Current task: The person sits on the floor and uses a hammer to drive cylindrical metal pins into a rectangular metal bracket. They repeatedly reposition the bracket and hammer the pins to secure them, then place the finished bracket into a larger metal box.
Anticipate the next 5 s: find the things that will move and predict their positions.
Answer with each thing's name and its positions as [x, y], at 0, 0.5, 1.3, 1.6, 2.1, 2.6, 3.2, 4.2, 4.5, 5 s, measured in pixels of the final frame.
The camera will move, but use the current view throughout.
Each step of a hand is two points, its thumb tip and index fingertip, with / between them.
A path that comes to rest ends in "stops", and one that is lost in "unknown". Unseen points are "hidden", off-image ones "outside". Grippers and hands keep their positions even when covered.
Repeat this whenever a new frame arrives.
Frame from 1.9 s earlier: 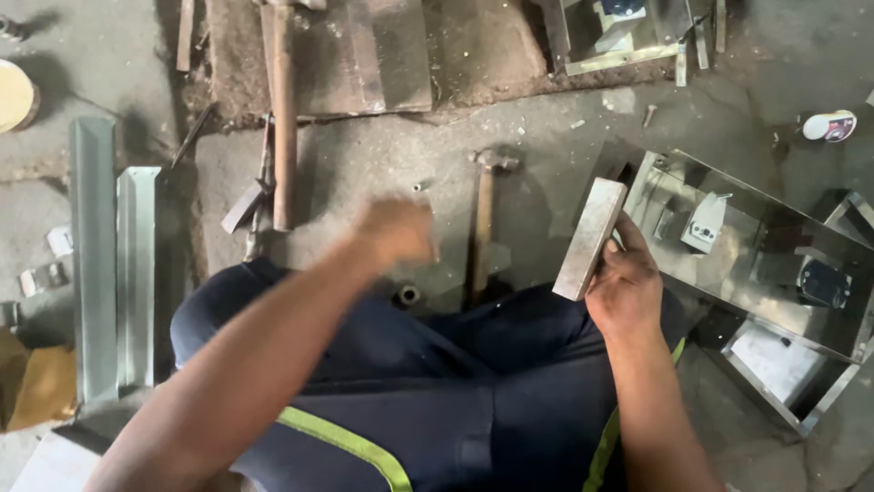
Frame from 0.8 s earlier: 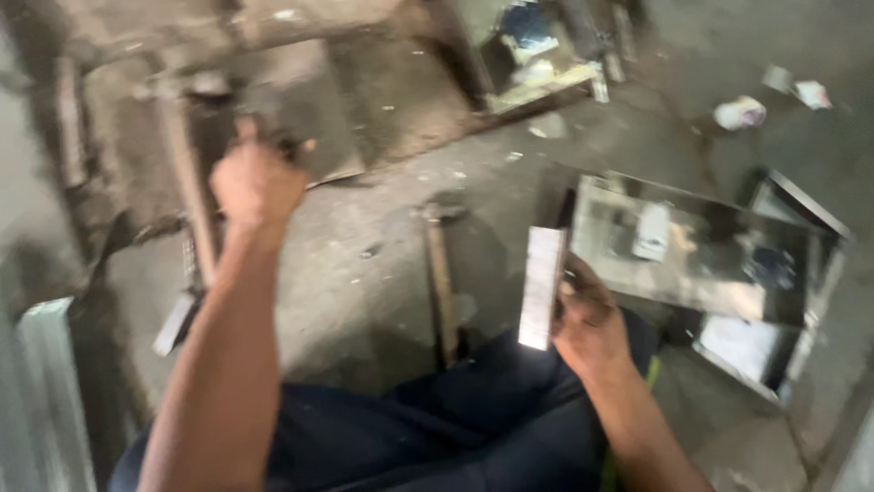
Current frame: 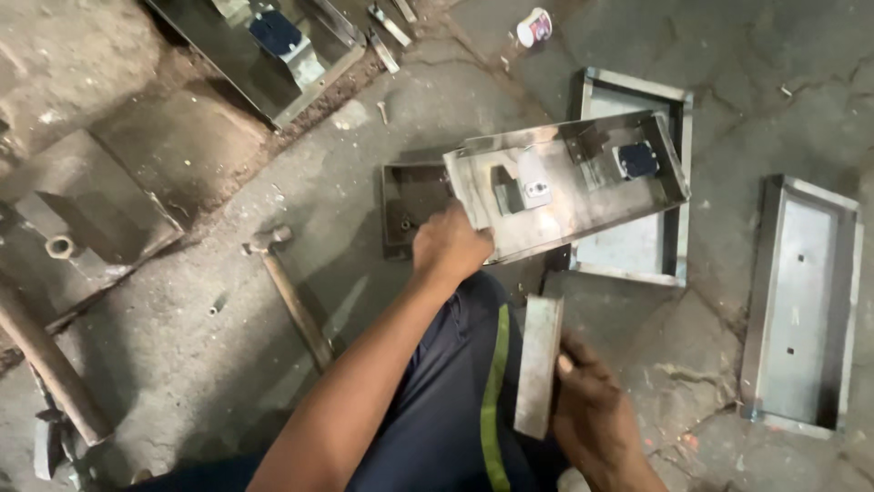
angled metal bracket: [538, 366] [568, 368] [561, 351] [561, 347] [445, 294] [351, 290] [193, 247] [168, 246] [175, 244] [176, 248]
open steel box with fittings: [567, 184] [598, 212] stops
purple-tinted cylindrical metal pin: hidden hidden hidden hidden [224, 251] [156, 255] [89, 258] [99, 251] [82, 240] [103, 228]
silver cylindrical metal pin: hidden hidden hidden hidden [264, 216] [205, 310] stops
left hand: [485, 229]/[455, 220] [459, 237]/[466, 228] [464, 225]/[461, 185] [460, 224]/[454, 190] [222, 222]/[231, 215] [91, 269]/[97, 249] [92, 257]/[93, 247] [101, 250]/[103, 239] [86, 243]/[84, 234] [111, 235]/[107, 228]
right hand: [560, 362]/[543, 328] [595, 370]/[580, 330] [589, 351]/[573, 319] [589, 350]/[573, 316] [470, 300]/[447, 252] [365, 284]/[351, 262] [186, 234]/[178, 216] [165, 248]/[166, 232] [175, 243]/[175, 226] [174, 246]/[176, 232]

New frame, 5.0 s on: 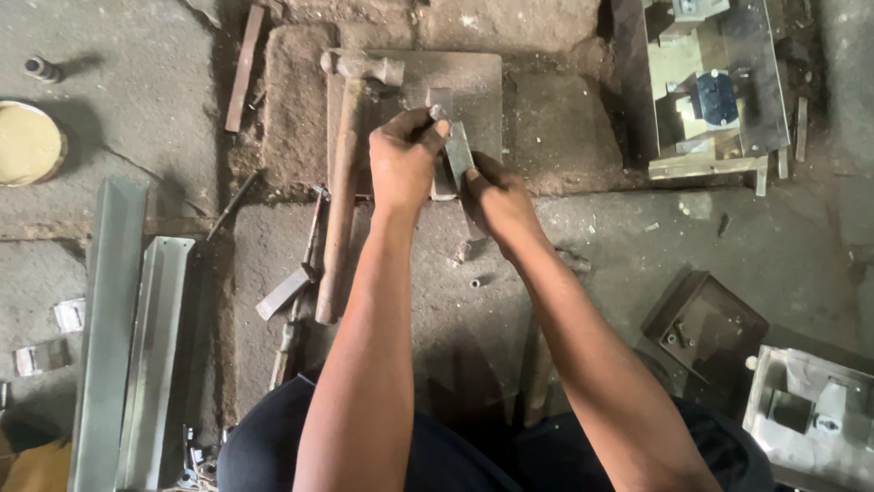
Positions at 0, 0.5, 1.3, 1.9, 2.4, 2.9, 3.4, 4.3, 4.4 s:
large ball-peen hammer: [343, 184] [343, 184] [343, 184] [343, 184] [343, 184] [389, 186] [483, 381] [576, 371] [576, 350]
right hand: [470, 169]/[466, 150] [472, 166]/[463, 150] [468, 168]/[474, 147] [522, 334]/[555, 334] [372, 321]/[371, 293] [355, 299]/[371, 270] [483, 397]/[481, 370] [574, 426]/[583, 355] [562, 378]/[583, 293]

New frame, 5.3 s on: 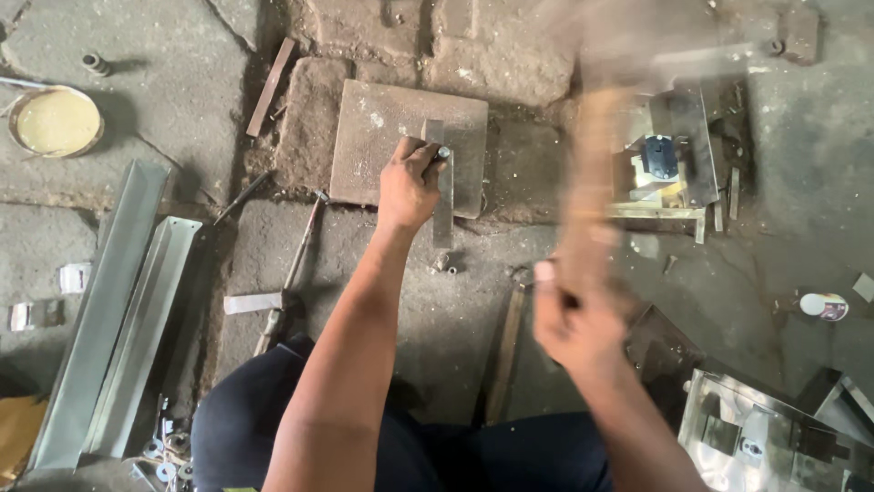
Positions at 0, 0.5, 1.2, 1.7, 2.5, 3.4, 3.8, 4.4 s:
angled metal bracket: [444, 200] [446, 203] [441, 192] [442, 197] [520, 220] [473, 157] [461, 147] [457, 146]
large ball-peen hammer: [590, 198] [542, 221] [536, 249] [528, 330] stops
purple-tinted cylindrical metal pin: [444, 152] [446, 153] [443, 147] [445, 157] [537, 181] [478, 118] [466, 104] [462, 103]
silver cylindrical metal pin: [440, 261] [440, 261] [440, 261] [440, 261] hidden [417, 133] [416, 142] [426, 137]
left hand: [439, 164]/[438, 148] [440, 164]/[440, 148] [431, 166]/[436, 150] [424, 166]/[438, 151] [439, 233]/[437, 228] [420, 143]/[422, 141] [418, 151]/[423, 146] [428, 145]/[426, 142]
right hand: [547, 273]/[578, 224] [517, 273]/[520, 255] [521, 296]/[550, 239] [530, 287]/[537, 260] [526, 224]/[520, 223] [478, 156]/[477, 164] [467, 144]/[470, 149] [461, 144]/[459, 149]

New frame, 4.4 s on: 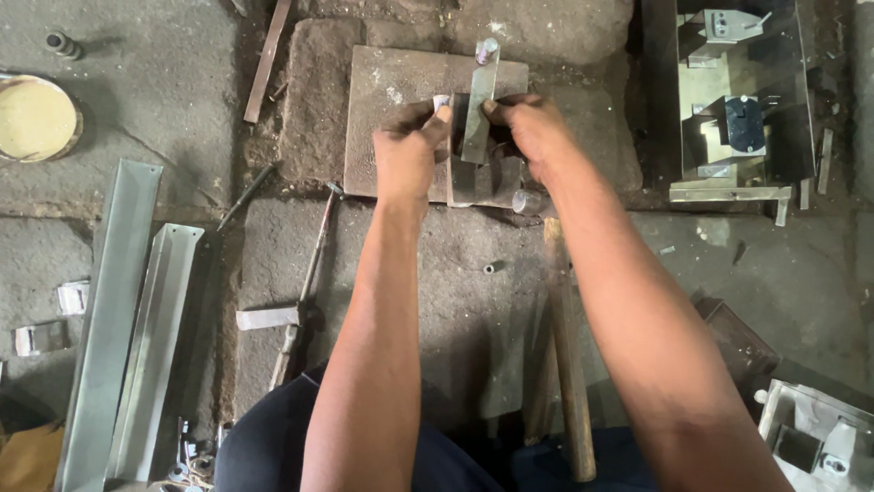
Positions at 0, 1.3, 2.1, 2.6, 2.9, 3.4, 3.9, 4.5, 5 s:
angled metal bracket: [479, 107] [478, 99] [475, 94] [480, 91] [475, 75] [476, 83] [474, 79] [468, 76] [465, 79]
large ball-peen hammer: [565, 331] [565, 331] [559, 334] [632, 271] [548, 279] [550, 323] [553, 291] [541, 309] [579, 397]
purple-tinted cylindrical metal pin: [486, 51] [483, 47] [484, 39] [486, 37] [478, 31] [476, 37] [473, 20] [463, 17] [463, 20]
silver cylindrical metal pin: [441, 104] [472, 119] [475, 127] [473, 129] [472, 130] [470, 133] [468, 119] [463, 117] [461, 115]
left hand: [445, 111]/[441, 104] [470, 135]/[465, 115] [457, 143]/[465, 116] [459, 140]/[465, 112] [461, 136]/[465, 115] [464, 139]/[467, 116] [460, 131]/[463, 110] [461, 124]/[461, 100] [454, 130]/[447, 104]
right hand: [485, 104]/[482, 110] [482, 99]/[480, 111] [538, 326]/[549, 290] [592, 304]/[667, 232] [536, 279]/[568, 211] [547, 285]/[577, 223] [563, 265]/[598, 222] [550, 263]/[604, 204] [562, 322]/[561, 287]

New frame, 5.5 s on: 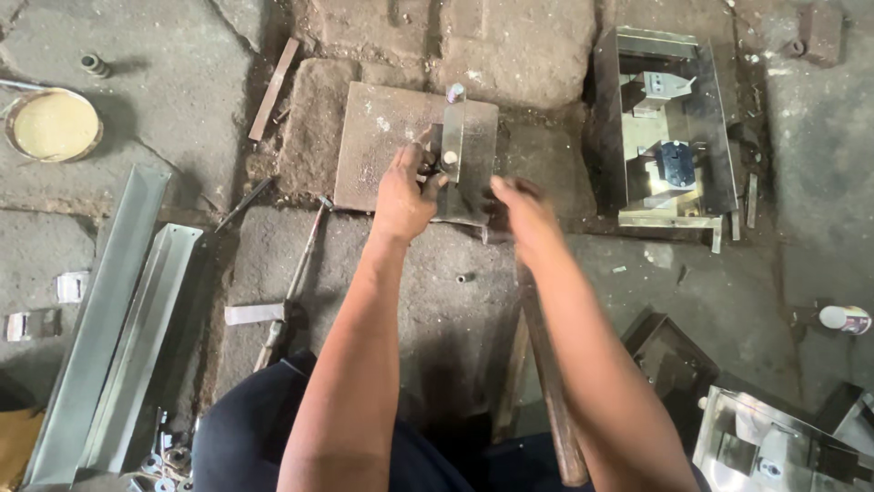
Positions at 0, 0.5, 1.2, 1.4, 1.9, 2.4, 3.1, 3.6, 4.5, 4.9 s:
angled metal bracket: [452, 134] [448, 157] [471, 142] [436, 155] [416, 183] [409, 178] [421, 145] [416, 180] stops
large ball-peen hammer: [541, 339] [541, 339] [541, 339] [541, 339] [539, 341] [535, 351] [537, 355] [536, 356] [502, 295] [499, 290]
purple-tinted cylindrical metal pin: [455, 93] [433, 119] [429, 123] [390, 135] hidden hidden [424, 48] hidden hidden hidden
silver cylindrical metal pin: [449, 159] [455, 189] [464, 202] [460, 202] [451, 202] [438, 202] [501, 174] [446, 199] [440, 201] [454, 207]
left hand: [442, 178]/[428, 134] [439, 177]/[425, 138] [452, 123]/[436, 136] [413, 126]/[406, 136] [394, 150]/[389, 145] [383, 145]/[378, 136] [397, 76]/[417, 61] [388, 145]/[387, 140] [382, 149]/[377, 148] [383, 149]/[377, 147]
right hand: [496, 183]/[493, 184] [469, 186]/[461, 183] [482, 194]/[482, 174] [462, 199]/[462, 169] [533, 300]/[549, 270] [518, 349]/[518, 344] [516, 349]/[519, 345] [517, 346]/[517, 313] [501, 329]/[511, 269] [498, 325]/[509, 270]

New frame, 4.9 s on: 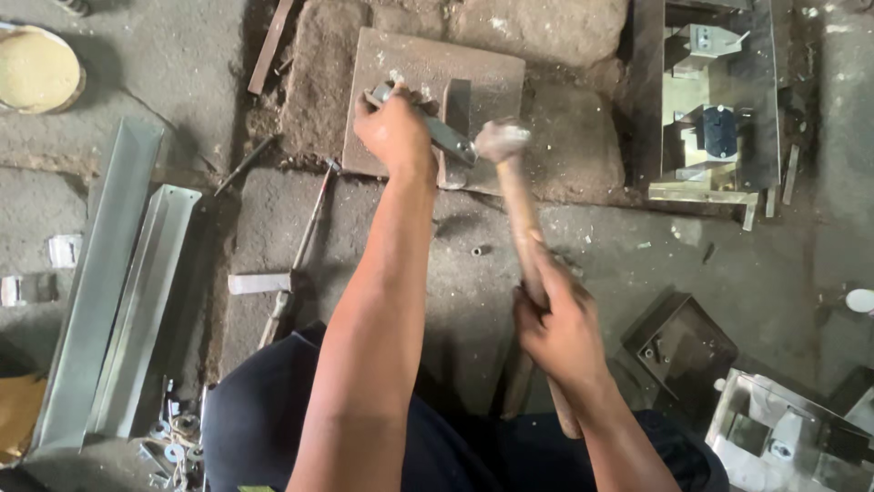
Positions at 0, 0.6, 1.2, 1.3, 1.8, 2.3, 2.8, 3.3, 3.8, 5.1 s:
angled metal bracket: [434, 128] [425, 136] [502, 184] [555, 164] [638, 243] [616, 247] [472, 172] [456, 183] [456, 180] [430, 142]
large ball-peen hammer: [531, 267] [563, 321] [579, 352] [579, 352] [579, 352] [579, 352] [579, 352] [579, 352] [550, 317] [485, 267]
purple-tinted cylindrical metal pin: hidden outside outside [664, 1] [676, 101] [682, 149] [557, 195] [503, 215] hidden hidden
silver cylindrical metal pin: [477, 161] [544, 196] [660, 272] [648, 258] [629, 318] [619, 348] [460, 299] [467, 287] [467, 287] hidden
left hand: [397, 91]/[391, 88] [342, 20]/outside [487, 50]/outside [594, 60]/[625, 16] [726, 164]/[723, 164] [638, 99]/[691, 131] [527, 225]/[543, 191] [484, 236]/[504, 225] [517, 221]/[512, 191] [397, 75]/[403, 95]
right hand: [519, 292]/[534, 233] [533, 294]/[552, 238] [561, 267]/[574, 243] [587, 273]/[581, 252] [671, 319]/[623, 298] [656, 356]/[604, 332] [460, 305]/[458, 288] [535, 263]/[547, 251] [506, 277]/[535, 244] [505, 283]/[527, 226]

